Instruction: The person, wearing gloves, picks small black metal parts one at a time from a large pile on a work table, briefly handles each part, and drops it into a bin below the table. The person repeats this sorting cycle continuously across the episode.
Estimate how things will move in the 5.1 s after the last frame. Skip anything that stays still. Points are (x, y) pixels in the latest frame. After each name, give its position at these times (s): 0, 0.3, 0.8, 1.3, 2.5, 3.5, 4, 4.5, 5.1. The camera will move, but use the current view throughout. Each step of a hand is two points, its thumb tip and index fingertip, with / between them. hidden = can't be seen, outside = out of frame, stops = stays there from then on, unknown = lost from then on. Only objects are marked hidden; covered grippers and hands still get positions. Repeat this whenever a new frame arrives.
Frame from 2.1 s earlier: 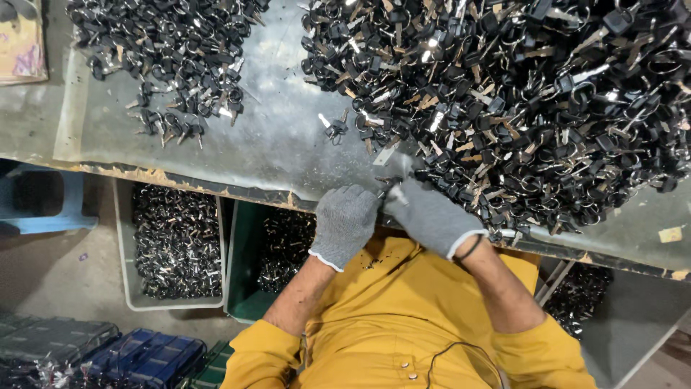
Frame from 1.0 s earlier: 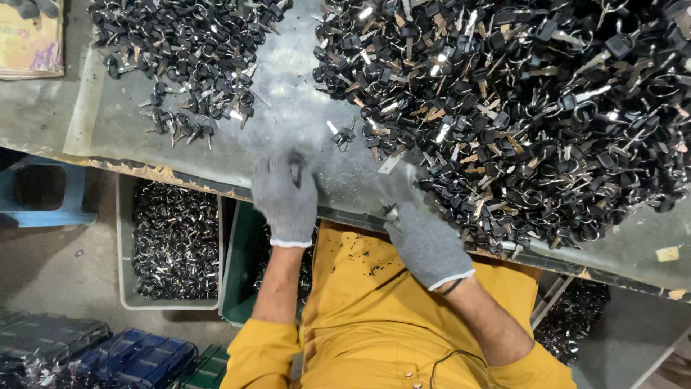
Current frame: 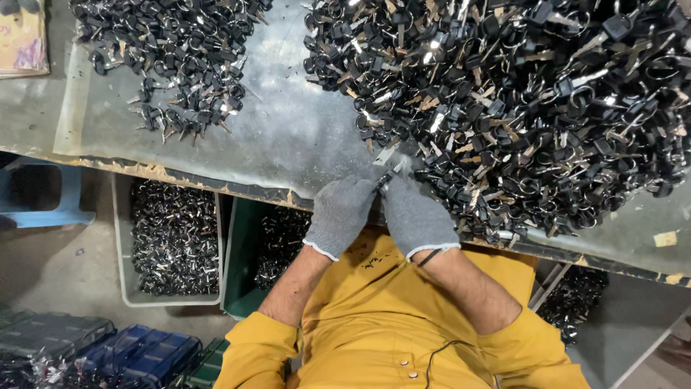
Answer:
small metal trimming tool: (393, 209) (387, 215) (392, 195) (392, 194) (391, 202) (389, 196) (397, 200) (389, 191) (402, 200)
black-headed keys on a ring: hidden hidden hidden hidden hidden (364, 132) (379, 180) stops
left hand: (371, 190)/(374, 185) (371, 189)/(385, 162) (377, 194)/(375, 182) (371, 192)/(373, 183) (373, 199)/(368, 195) (373, 144)/(358, 128) (381, 193)/(376, 176) (376, 198)/(373, 195) (378, 191)/(370, 168)
right hand: (386, 198)/(394, 188) (381, 224)/(395, 211) (389, 210)/(405, 200) (392, 204)/(406, 198) (392, 212)/(404, 208) (387, 211)/(399, 204) (398, 215)/(411, 206) (389, 209)/(404, 205) (395, 213)/(412, 195)

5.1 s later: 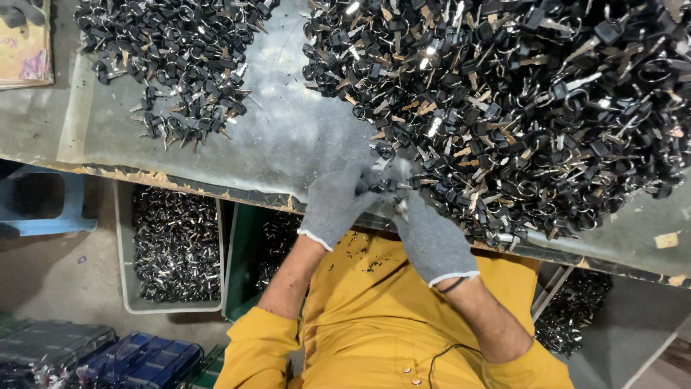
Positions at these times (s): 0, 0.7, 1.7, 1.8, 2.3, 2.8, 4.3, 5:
small metal trimming tool: (402, 204) hidden hidden (384, 204) (386, 202) (383, 207) (398, 194) (390, 192)
black-headed keys on a ring: (383, 185) (386, 186) (386, 194) (389, 191) (382, 194) (380, 193) (255, 63) (255, 63)
black-headed keys on a ring: (383, 149) (383, 149) (383, 149) (383, 149) (383, 149) (383, 149) (384, 184) (386, 184)
left hand: (378, 195)/(369, 173) (370, 198)/(373, 190) (365, 201)/(377, 182) (368, 207)/(383, 189) (370, 207)/(372, 198) (372, 212)/(368, 210) (376, 199)/(374, 183) (373, 195)/(377, 184)
right hand: (395, 217)/(411, 199) (391, 205)/(397, 203) (393, 214)/(396, 210) (395, 215)/(403, 212) (385, 218)/(400, 214) (389, 209)/(403, 168) (386, 209)/(401, 196) (389, 208)/(401, 203)

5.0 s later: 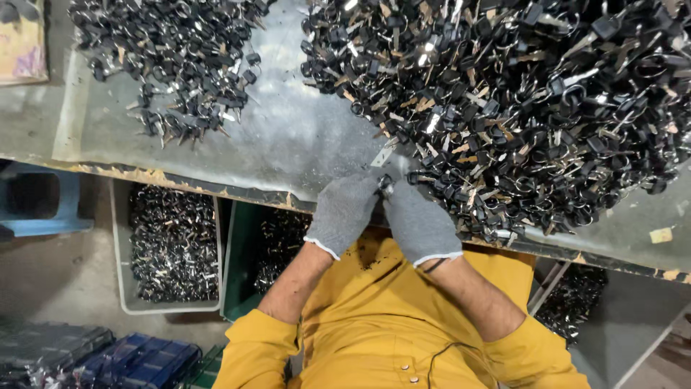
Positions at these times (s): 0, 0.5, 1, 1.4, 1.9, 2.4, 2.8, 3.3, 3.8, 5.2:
small metal trimming tool: (389, 189) (385, 205) (389, 207) (403, 196) (395, 199) (387, 201) (387, 195) (383, 200) (383, 199) (389, 199)
black-headed keys on a ring: (384, 182) (380, 184) (379, 186) (386, 183) (381, 181) (387, 186) (383, 187) (380, 175) (381, 178) (237, 114)
left hand: (372, 193)/(375, 181) (372, 198)/(363, 201) (364, 201)/(361, 204) (380, 188)/(383, 174) (369, 193)/(372, 186) (375, 196)/(374, 188) (374, 199)/(374, 196) (365, 199)/(378, 180) (368, 202)/(381, 184) (367, 119)/(359, 113)
right hand: (387, 205)/(400, 200) (399, 210)/(406, 202) (391, 220)/(398, 219) (398, 210)/(414, 209) (393, 199)/(396, 195) (390, 215)/(401, 208) (392, 200)/(403, 196) (380, 215)/(393, 204) (381, 212)/(394, 206) (382, 211)/(398, 194)

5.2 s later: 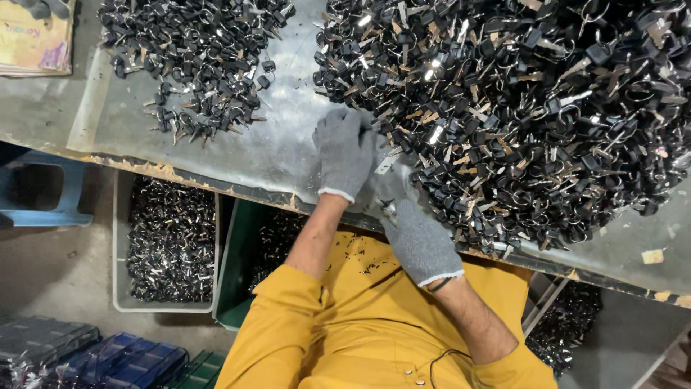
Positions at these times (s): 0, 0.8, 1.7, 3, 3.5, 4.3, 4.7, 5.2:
black-headed keys on a ring: (366, 119) (386, 188) (383, 187) (383, 194) (379, 185) (387, 194) (315, 174) (218, 148)
black-headed keys on a ring: hidden hidden hidden hidden hidden hidden (380, 128) (377, 192)
left hand: (373, 129)/(365, 123) (376, 198)/(378, 184) (372, 202)/(372, 195) (362, 206)/(370, 191) (361, 194)/(358, 177) (377, 203)/(377, 197) (383, 139)/(373, 128) (370, 208)/(367, 183)
right hand: (382, 218)/(399, 203) (391, 228)/(412, 182) (382, 212)/(393, 207) (391, 220)/(394, 213) (391, 229)/(403, 219) (388, 207)/(401, 205) (387, 213)/(400, 192) (390, 218)/(404, 210)

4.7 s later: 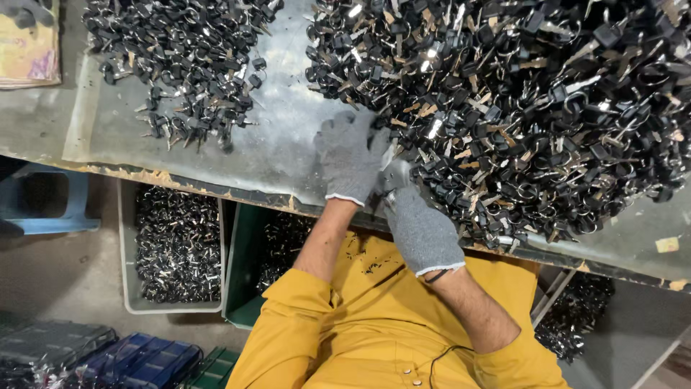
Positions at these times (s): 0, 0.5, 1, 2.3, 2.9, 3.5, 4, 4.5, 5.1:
black-headed keys on a ring: (314, 173) (214, 151) stops
black-headed keys on a ring: (378, 122) (378, 188) (381, 189) hidden hidden hidden hidden hidden hidden
black-headed keys on a ring: hidden hidden hidden (392, 158) (391, 192) (386, 189) (386, 190) (387, 187) (385, 195)
left hand: (382, 133)/(371, 122) (372, 204)/(367, 180) (371, 200)/(367, 199) (397, 167)/(388, 151) (385, 199)/(386, 181) (377, 200)/(378, 193) (375, 201)/(377, 197) (368, 202)/(380, 186) (373, 215)/(370, 211)
right hand: (389, 209)/(402, 187) (392, 214)/(406, 205) (384, 207)/(395, 193) (393, 230)/(402, 217) (396, 215)/(406, 206) (392, 213)/(402, 209) (400, 210)/(413, 214) (382, 215)/(395, 207) (389, 217)/(400, 213)

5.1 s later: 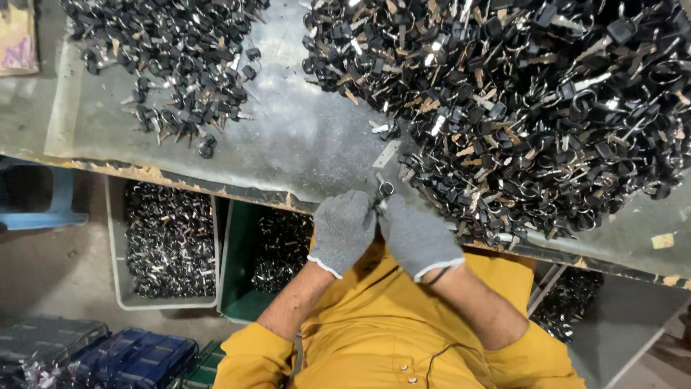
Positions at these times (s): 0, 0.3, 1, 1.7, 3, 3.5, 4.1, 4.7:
black-headed keys on a ring: (383, 191) (387, 193) (241, 126) stops
black-headed keys on a ring: (388, 131) (388, 131) (390, 131) (381, 178) (381, 180) (381, 185) (386, 183) (385, 189)
left hand: (371, 211)/(368, 207) (375, 206)/(366, 207) (390, 130)/(387, 125) (389, 190)/(392, 168) (370, 194)/(369, 176) (364, 195)/(374, 177) (367, 200)/(368, 186) (371, 205)/(365, 208)
right hand: (387, 213)/(398, 209) (387, 214)/(401, 208) (382, 211)/(393, 172) (389, 225)/(400, 211) (395, 213)/(406, 207) (394, 207)/(400, 205) (385, 206)/(402, 200) (389, 210)/(402, 172)

